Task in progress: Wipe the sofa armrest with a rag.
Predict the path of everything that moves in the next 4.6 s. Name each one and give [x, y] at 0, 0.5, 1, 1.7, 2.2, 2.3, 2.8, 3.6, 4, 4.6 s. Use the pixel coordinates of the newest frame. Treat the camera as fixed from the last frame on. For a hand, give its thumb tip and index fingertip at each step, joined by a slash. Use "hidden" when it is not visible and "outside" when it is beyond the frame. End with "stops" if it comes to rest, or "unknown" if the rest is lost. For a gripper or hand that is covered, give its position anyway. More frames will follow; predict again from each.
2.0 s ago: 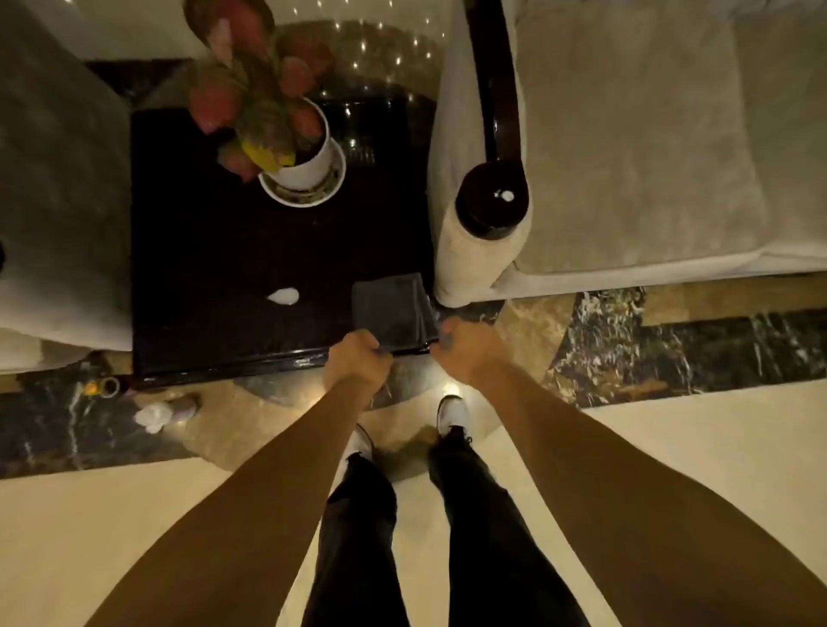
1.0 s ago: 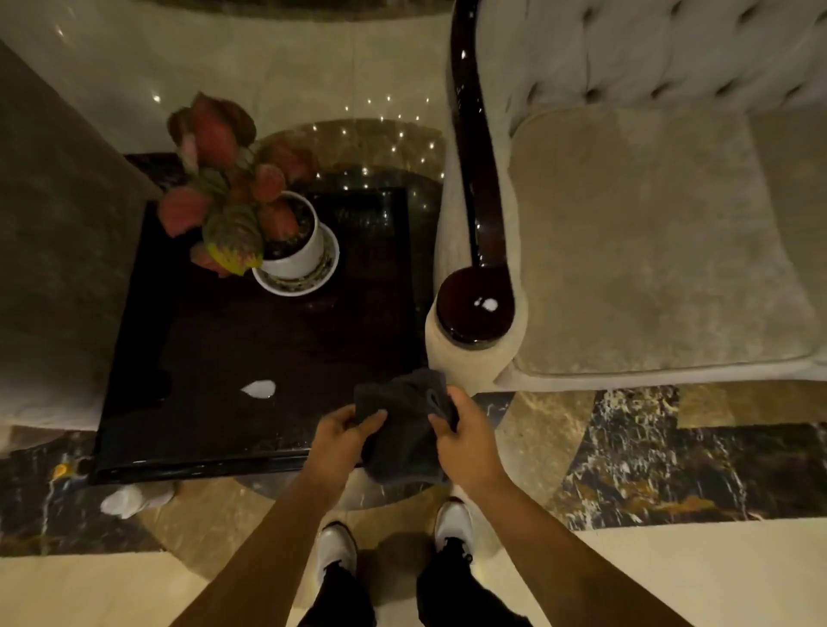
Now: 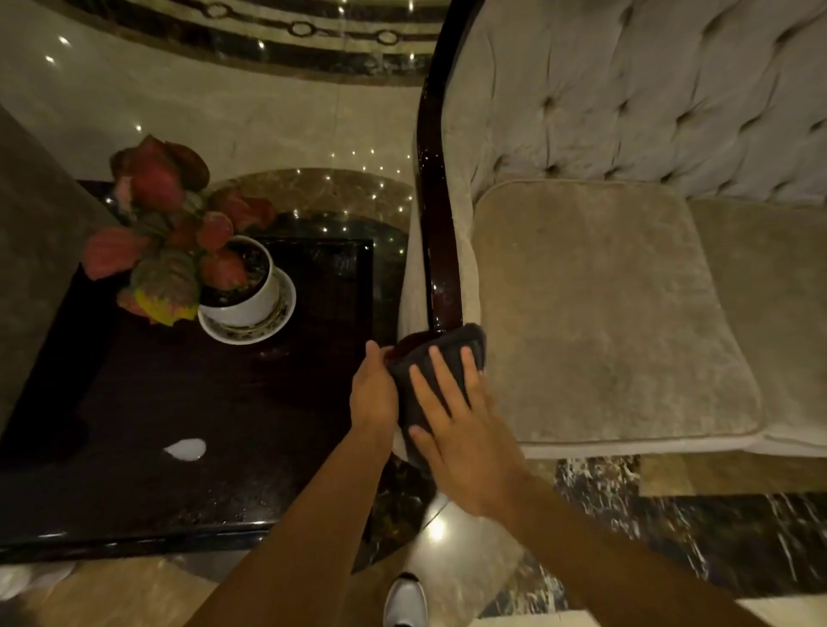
dark grey rag: [437, 375] [433, 370] [436, 349] [430, 321] [437, 254] [431, 246] [424, 153] [441, 51] [443, 50] outside
left hand: [373, 343]/[409, 348] [392, 347]/[420, 357] [389, 354]/[421, 351] [472, 374]/[394, 322] [479, 322]/[413, 311] [472, 308]/[411, 301] [459, 186]/[394, 156] [443, 102]/[399, 107] [444, 99]/[410, 113] [450, 91]/[411, 109]
right hand: [416, 418]/[419, 364] [418, 382]/[428, 334] [391, 354]/[399, 312] [424, 324]/[433, 272] [416, 283]/[402, 250] [422, 269]/[397, 245] [426, 147]/[404, 149] [437, 53]/[429, 54] [443, 59]/[428, 56] outside

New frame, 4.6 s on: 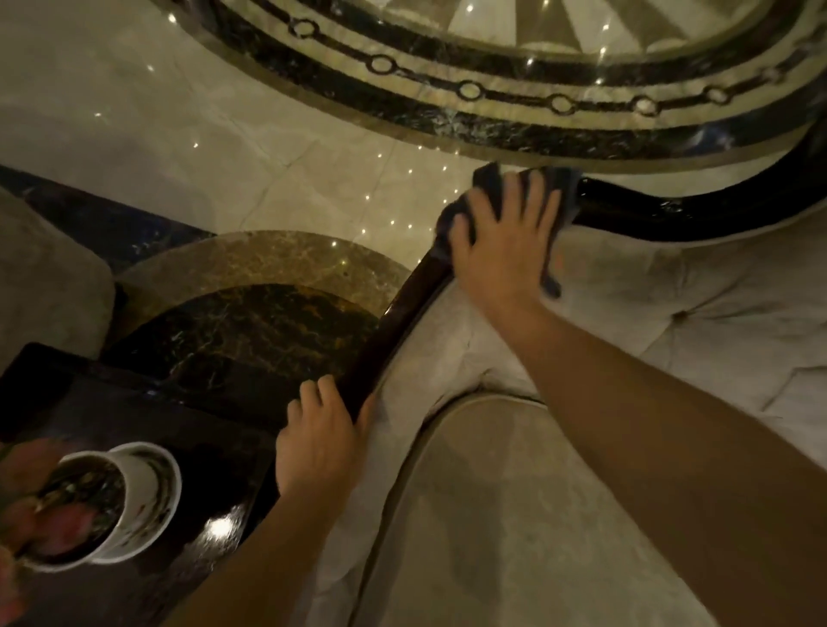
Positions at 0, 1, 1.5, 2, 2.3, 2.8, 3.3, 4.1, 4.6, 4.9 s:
dark grey rag: [507, 220] [759, 216] outside outside outside outside outside outside outside outside
left hand: [371, 395]/[329, 383] [595, 189]/[557, 188] [585, 191]/[546, 193] outside outside outside outside outside outside outside
right hand: [466, 219]/[477, 198] [718, 221]/[714, 193] outside outside outside outside outside outside outside outside

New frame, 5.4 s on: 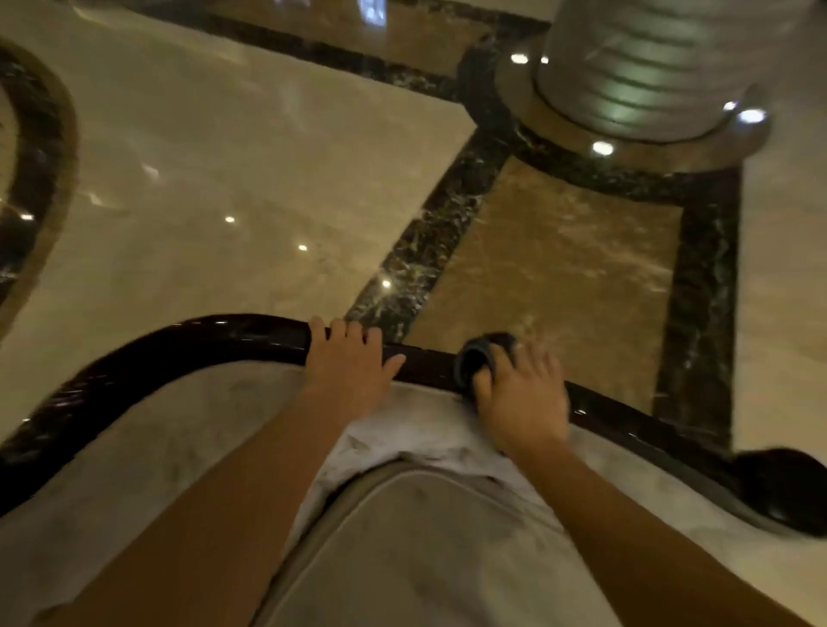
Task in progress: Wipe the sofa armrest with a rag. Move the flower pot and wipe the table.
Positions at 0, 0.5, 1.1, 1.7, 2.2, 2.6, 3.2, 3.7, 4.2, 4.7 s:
dark grey rag: [485, 362] [685, 431] [771, 480] [785, 466] outside outside hidden hidden hidden hidden
left hand: [399, 353]/[366, 345] [506, 365]/[472, 369] [712, 423]/[680, 444] [730, 454]/[721, 478] [806, 481]/[753, 475] outside unknown
right hand: [483, 371]/[495, 349] [684, 446]/[689, 425] [785, 485]/[778, 450] [824, 491]/[817, 458] [825, 558]/[799, 553] outside unknown

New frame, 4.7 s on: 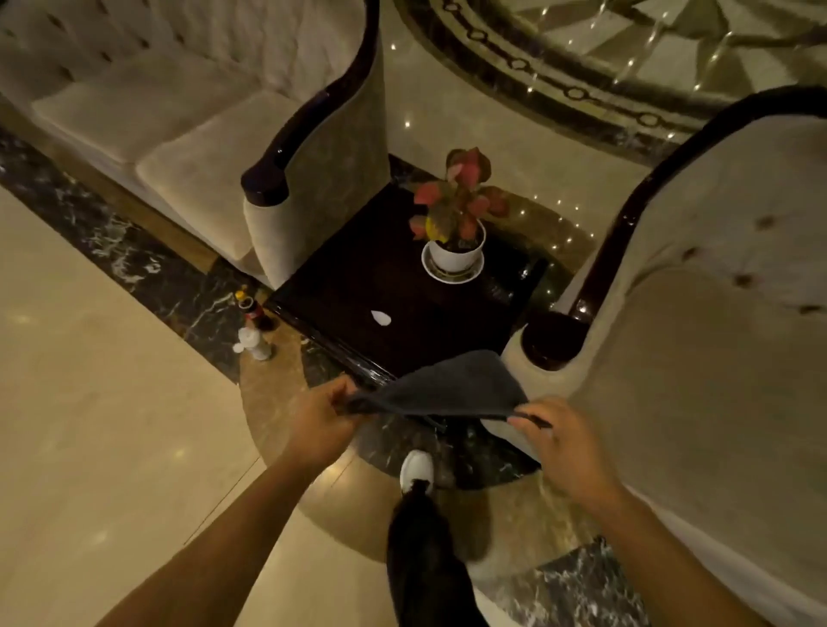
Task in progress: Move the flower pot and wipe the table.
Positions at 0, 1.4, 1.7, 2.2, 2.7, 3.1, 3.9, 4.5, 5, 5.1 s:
dark grey rag: [446, 390] [437, 355] [440, 352] [445, 344] [437, 344] [450, 323] [483, 316] [470, 263] [441, 275] [418, 306]
white flower pot with red-leaved plant and saucer: [455, 248] [455, 248] [455, 248] [455, 248] [445, 249] [393, 232] [375, 229] stops
left hand: [373, 417]/[366, 412] [403, 395]/[406, 406] [389, 290]/[392, 291] [428, 269]/[430, 271] [422, 265]/[422, 261] [373, 253]/[380, 251] [355, 251]/[360, 250] stops
right hand: [509, 418]/[506, 421] [441, 338]/[464, 324] [423, 334]/[444, 318] [430, 319]/[452, 301] [423, 330]/[443, 312] [434, 301]/[456, 289] [477, 296]/[496, 286] [460, 247]/[475, 236] [429, 263]/[438, 246] [410, 299]/[403, 279]

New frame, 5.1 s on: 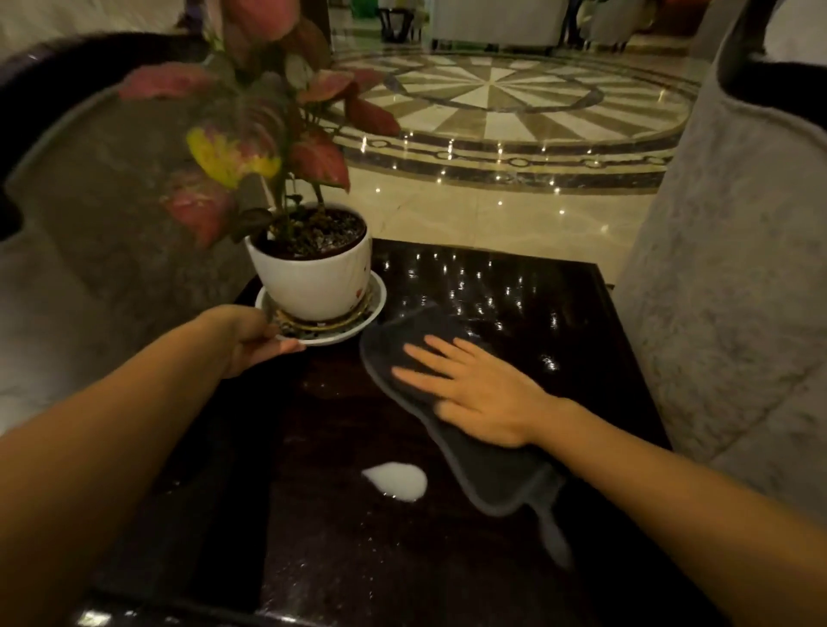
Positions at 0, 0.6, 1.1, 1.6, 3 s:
dark grey rag: [459, 411] [410, 522] [430, 486] [505, 481] [297, 541]
white flower pot with red-leaved plant and saucer: [313, 269] [316, 269] [356, 267] [433, 263] [483, 266]
left hand: [272, 334]/[278, 337] [296, 318]/[298, 317] [318, 327]/[324, 327] [389, 320]/[390, 328] [223, 391]/[221, 356]
right hand: [435, 402]/[400, 366] [371, 493]/[363, 425] [395, 447]/[430, 390] [470, 436]/[513, 389] [230, 553]/[235, 465]

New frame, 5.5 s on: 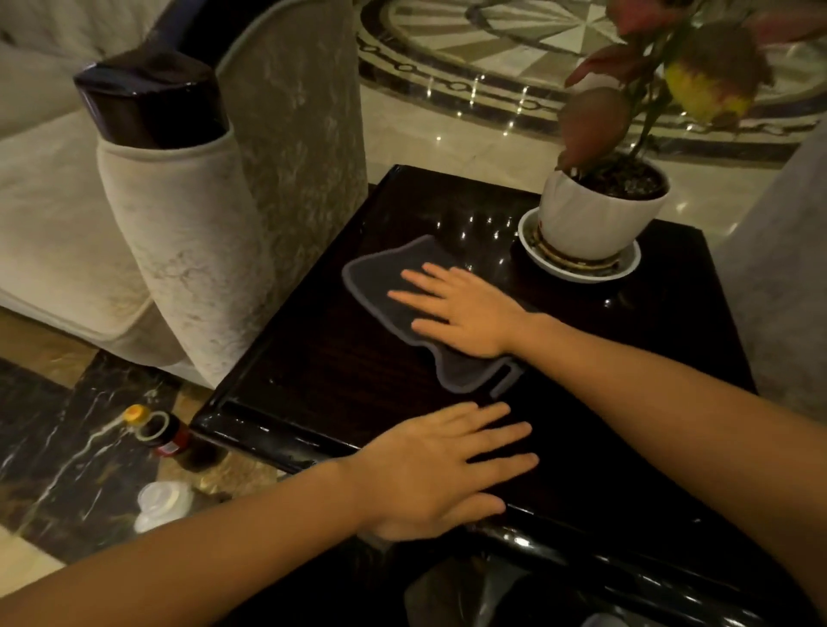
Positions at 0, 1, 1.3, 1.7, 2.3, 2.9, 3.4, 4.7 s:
dark grey rag: hidden [473, 245] [400, 243] [391, 225] [464, 216] [471, 305] [613, 421] [691, 551]
white flower pot with red-leaved plant and saucer: [597, 215] [597, 215] [597, 215] [597, 215] [597, 215] [597, 215] [597, 215] [563, 223]

